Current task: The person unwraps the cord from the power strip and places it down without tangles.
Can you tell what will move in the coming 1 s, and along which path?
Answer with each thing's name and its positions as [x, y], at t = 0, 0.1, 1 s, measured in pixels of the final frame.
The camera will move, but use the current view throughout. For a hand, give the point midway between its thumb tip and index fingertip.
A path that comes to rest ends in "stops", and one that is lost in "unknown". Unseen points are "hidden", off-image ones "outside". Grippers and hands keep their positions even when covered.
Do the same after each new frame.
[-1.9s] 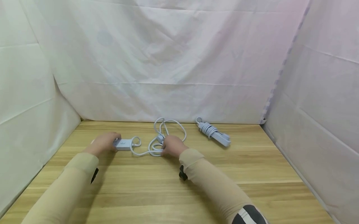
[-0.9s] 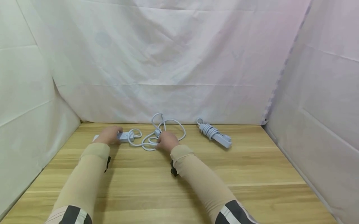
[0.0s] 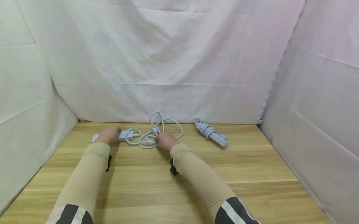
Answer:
left hand: [119, 138] [119, 138] [125, 131]
right hand: [155, 145] [155, 144] [160, 139]

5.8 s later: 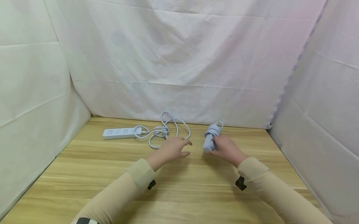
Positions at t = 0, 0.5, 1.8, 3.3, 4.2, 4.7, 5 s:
white power strip with wound cord: [212, 138] [203, 138] [191, 137] [186, 143] [184, 142] stops
left hand: [191, 150] [195, 148] [191, 143] [185, 147] [184, 147] [182, 147] [180, 145]
right hand: [212, 150] [203, 150] [188, 151] [182, 151] [183, 152] stops

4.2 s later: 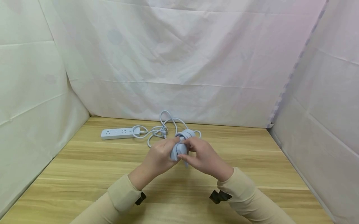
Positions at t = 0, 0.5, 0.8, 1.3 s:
white power strip with wound cord: [182, 143] [181, 143] [180, 142] [172, 137]
left hand: [181, 148] [180, 148] [177, 146] [169, 142]
right hand: [180, 153] [181, 153] [182, 154] [191, 154]

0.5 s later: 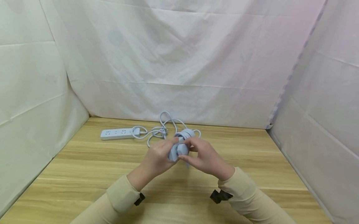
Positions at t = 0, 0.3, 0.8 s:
white power strip with wound cord: [181, 143] [180, 142] [173, 137]
left hand: [180, 148] [177, 146] [169, 142]
right hand: [181, 154] [182, 154] [191, 155]

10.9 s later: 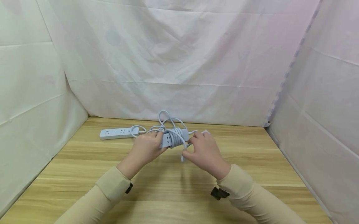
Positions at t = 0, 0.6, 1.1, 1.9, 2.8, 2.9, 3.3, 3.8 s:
white power strip with wound cord: [169, 139] [171, 144] [171, 147] [170, 154] [163, 147] stops
left hand: [164, 141] [168, 143] [168, 148] [166, 155] [159, 149] [159, 149] stops
right hand: [188, 150] [192, 145] [195, 139] [204, 140] [204, 155] [203, 156] [201, 157] [199, 152]

